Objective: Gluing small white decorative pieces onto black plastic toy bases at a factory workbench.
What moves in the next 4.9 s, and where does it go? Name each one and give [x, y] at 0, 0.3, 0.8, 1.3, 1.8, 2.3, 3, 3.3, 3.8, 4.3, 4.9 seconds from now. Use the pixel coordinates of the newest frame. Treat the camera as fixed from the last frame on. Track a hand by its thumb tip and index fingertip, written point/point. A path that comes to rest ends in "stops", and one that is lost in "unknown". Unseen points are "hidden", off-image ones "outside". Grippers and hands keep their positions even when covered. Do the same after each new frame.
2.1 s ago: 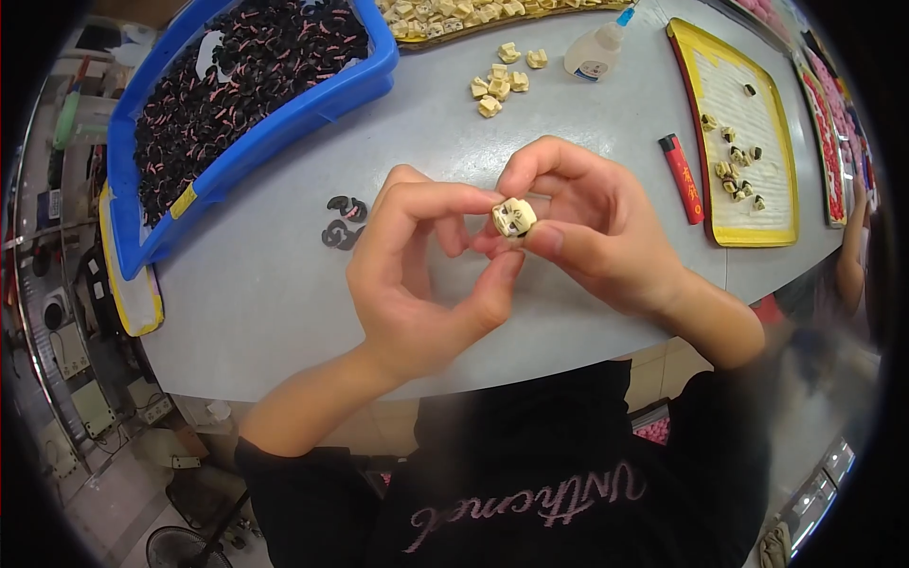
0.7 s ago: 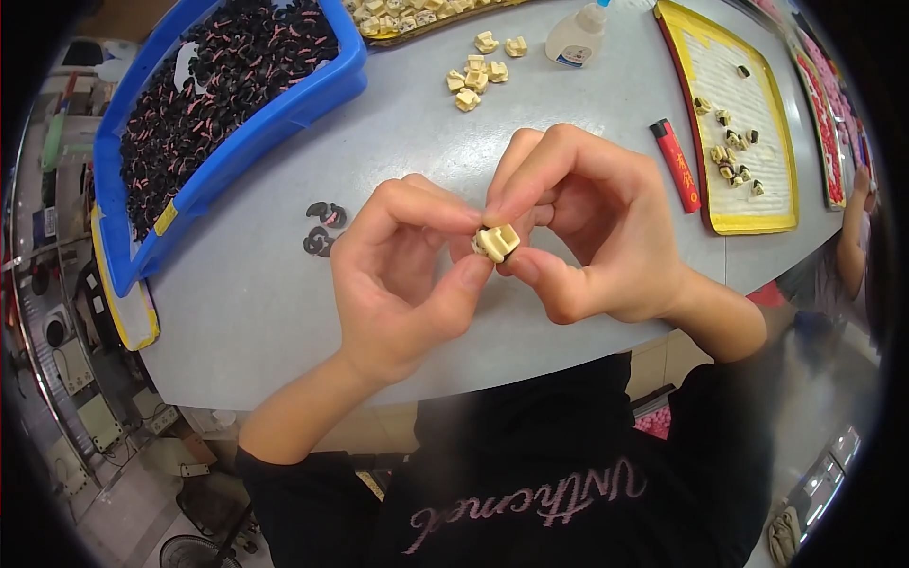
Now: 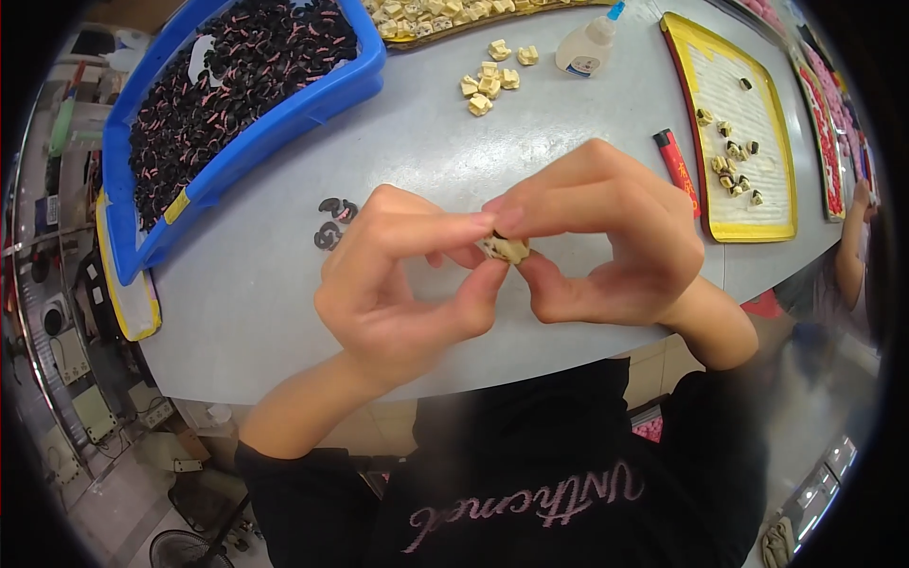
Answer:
cream toy head with black hair: [506, 247] [521, 270] [501, 250] [518, 196] [529, 127] [522, 121] [488, 180] [494, 196] [494, 193] [494, 200] [509, 208]
left hand: [494, 261]/[485, 224] [501, 272]/[504, 246] [522, 282]/[494, 224] [468, 231]/[457, 165] [397, 161]/[442, 122] [386, 150]/[451, 128] [487, 212]/[476, 159] [483, 224]/[477, 170] [485, 223]/[483, 149] [477, 219]/[486, 157] [484, 226]/[443, 111]
right hand: [534, 248]/[521, 218] [529, 250]/[534, 232] [524, 237]/[519, 224] [531, 217]/[519, 163] [548, 144]/[521, 111] [559, 129]/[512, 112] [513, 200]/[490, 157] [522, 212]/[511, 165] [522, 218]/[525, 179] [521, 225]/[525, 187] [543, 220]/[517, 175]

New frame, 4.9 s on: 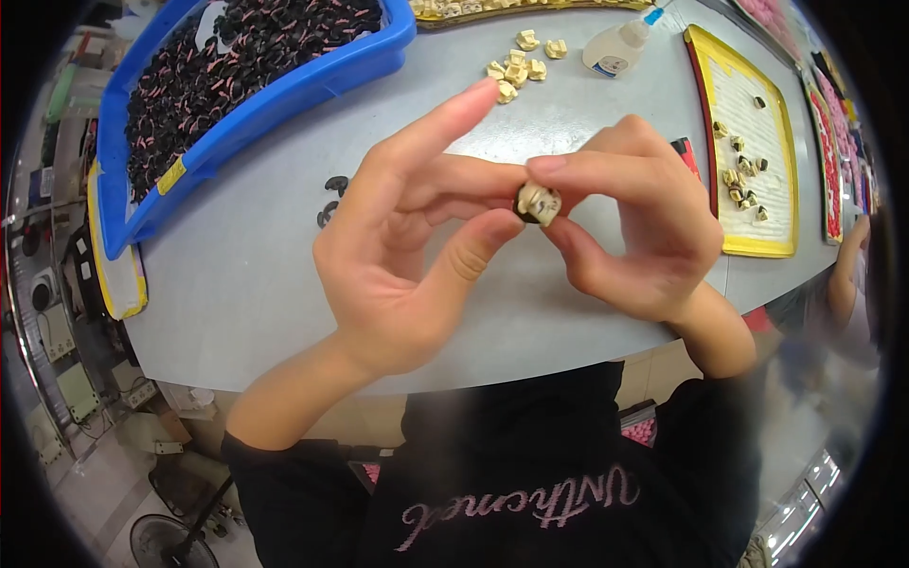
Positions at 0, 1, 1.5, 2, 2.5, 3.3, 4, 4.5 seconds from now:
cream toy head with black hair: [537, 203] [581, 203] [575, 205] [573, 218] [573, 225] [566, 209] [564, 254] [557, 260]
left hand: [513, 218]/[477, 93] [523, 214]/[554, 185] [523, 223]/[547, 181] [527, 252]/[545, 200] [535, 255]/[528, 220] [518, 236]/[547, 187] [515, 282]/[532, 239] [520, 286]/[520, 245]
right hand: [563, 219]/[550, 168] [585, 206]/[590, 174] [567, 206]/[582, 172] [577, 202]/[582, 194] [575, 210]/[591, 208] [549, 228]/[580, 181] [551, 249]/[582, 218] [540, 259]/[563, 241]

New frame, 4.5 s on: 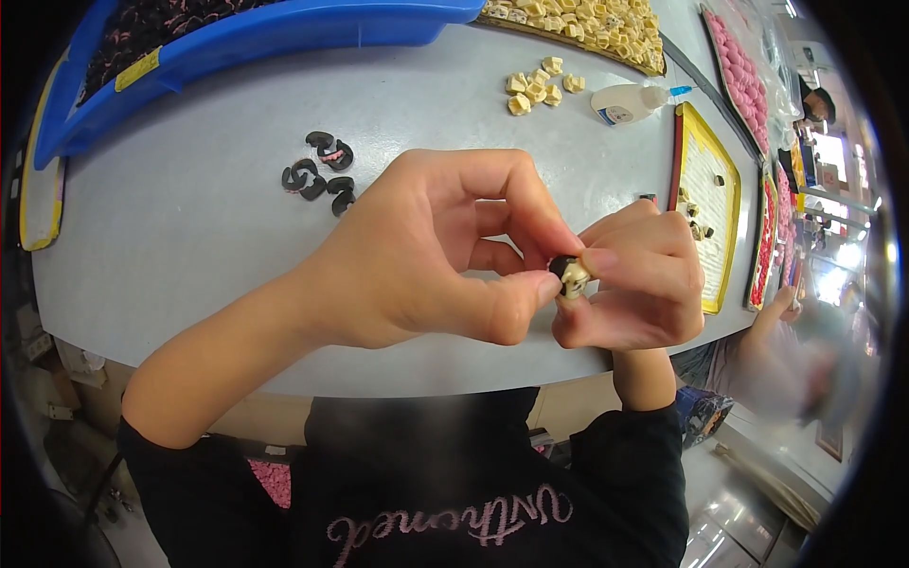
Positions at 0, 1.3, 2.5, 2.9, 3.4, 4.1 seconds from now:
cream toy head with black hair: [570, 275] [531, 273] [518, 277] [550, 270] [547, 262] [550, 261]
left hand: [526, 296]/[542, 254] [508, 289]/[535, 244] [504, 289]/[511, 244] [527, 283]/[544, 246] [522, 282]/[547, 242] [540, 285]/[547, 240]
right hand: [535, 272]/[592, 258] [515, 295]/[545, 262] [514, 281]/[546, 268] [535, 275]/[582, 259] [530, 267]/[576, 243] [542, 262]/[584, 245]

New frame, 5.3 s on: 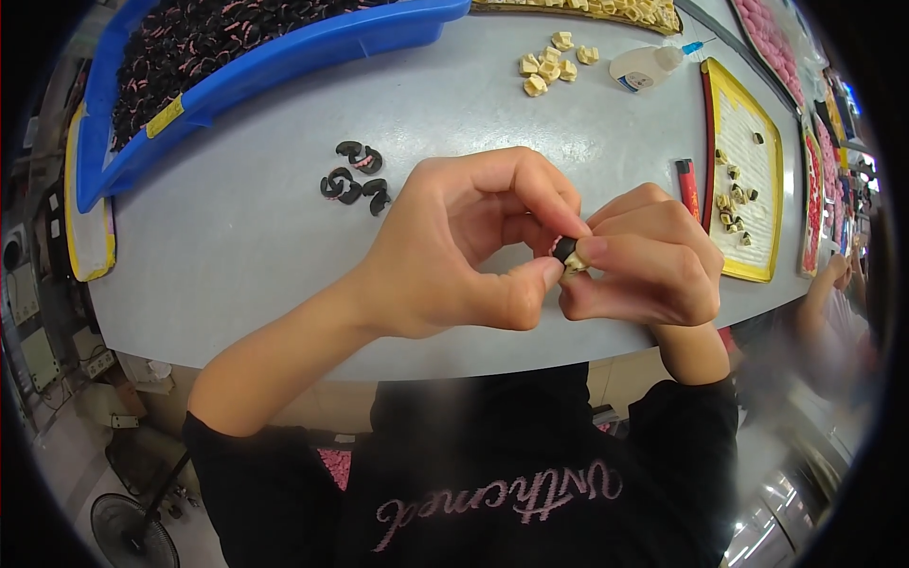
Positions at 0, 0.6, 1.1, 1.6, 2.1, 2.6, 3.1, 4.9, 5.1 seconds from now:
cream toy head with black hair: [571, 254] [565, 219] [566, 162] [548, 168] [551, 198] [553, 222] [552, 222] [567, 172] [569, 169]
left hand: [533, 281]/[556, 239] [544, 245]/[553, 205] [543, 194]/[549, 145] [516, 200]/[518, 157] [536, 225]/[539, 188] [540, 237]/[542, 204] [544, 242]/[544, 206] [522, 170]/[556, 153] [526, 173]/[553, 145]
right hand: [557, 242]/[590, 241] [559, 219]/[590, 204] [571, 185]/[567, 131] [577, 182]/[537, 137] [575, 207]/[537, 171] [574, 225]/[549, 195] [571, 232]/[554, 206] [563, 206]/[583, 145] [566, 193]/[593, 130]

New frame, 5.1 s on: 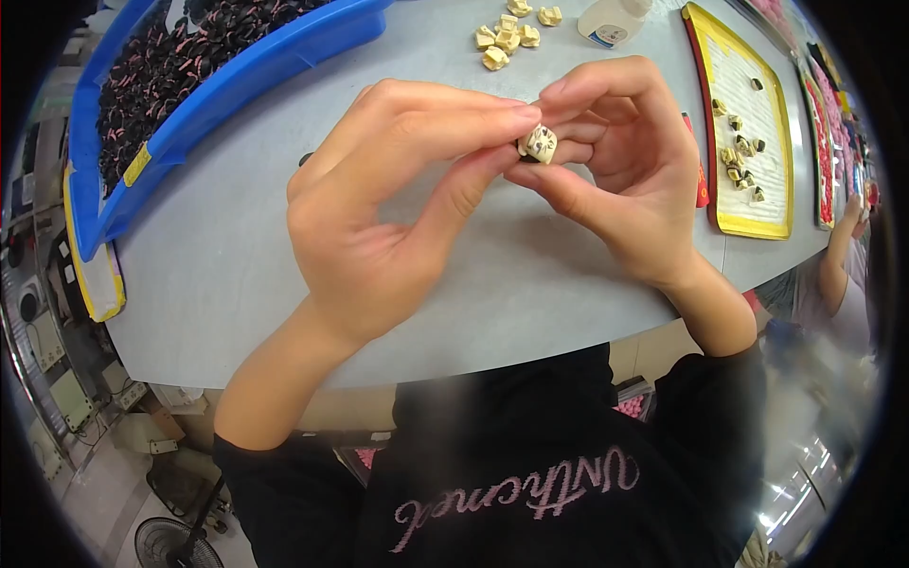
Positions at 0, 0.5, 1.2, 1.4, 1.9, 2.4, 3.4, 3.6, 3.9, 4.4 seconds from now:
cream toy head with black hair: [537, 143] [571, 137] [538, 161] [528, 157] [614, 94] [772, 165] hidden hidden hidden hidden
left hand: [489, 156]/[511, 120] [512, 181]/[517, 126] [519, 194]/[510, 133] [501, 186]/[506, 135] [471, 162]/[490, 138] [479, 172]/[499, 162] [483, 201]/[514, 199] [481, 195]/[512, 193] [479, 199]/[514, 196] [493, 212]/[529, 210]
right hand: [541, 171]/[557, 96] [574, 141]/[576, 115] [546, 168]/[542, 129] [540, 176]/[536, 123] [609, 137]/[621, 68] [775, 179]/[779, 160] [736, 188]/[745, 184] [722, 188]/[735, 180] [740, 213]/[752, 204] [761, 222]/[761, 207]

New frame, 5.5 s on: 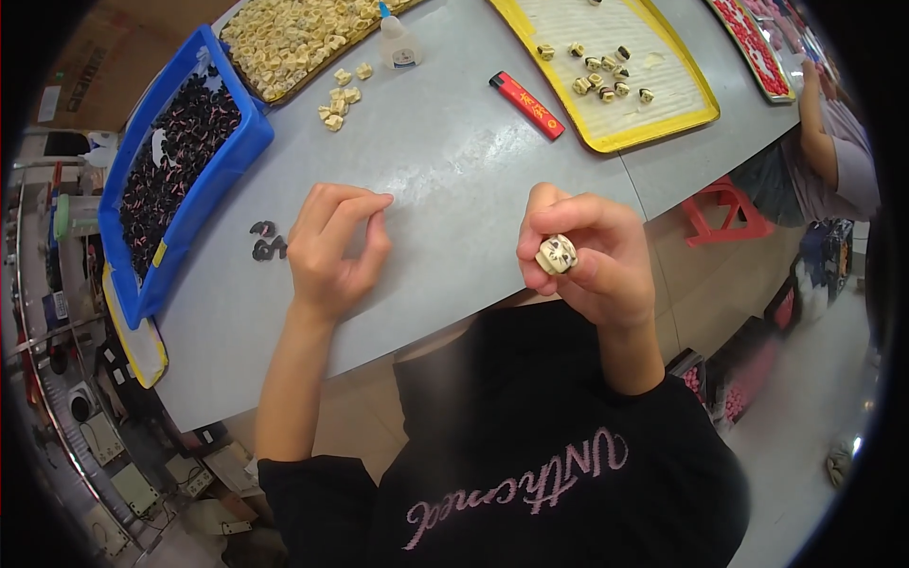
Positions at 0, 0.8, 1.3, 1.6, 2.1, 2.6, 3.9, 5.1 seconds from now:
cream toy head with black hair: [555, 254] [564, 257] [561, 262] [631, 115] hidden hidden hidden hidden
clear glue bottle with blue nozzle: [399, 43] [399, 43] [399, 43] [399, 43] [399, 43] [409, 44] [428, 22] [378, 98]
small curved black plastic hair piece: [260, 251] [260, 251] [260, 251] [260, 251] [260, 251] [261, 257] [371, 168] [374, 190]
right hand: [579, 267]/[533, 216] [591, 267]/[545, 221] [579, 265]/[555, 221] [637, 132]/[638, 104] [435, 53]/[441, 7] [416, 56]/[419, 27] outside/[419, 9] [382, 56]/[367, 93]

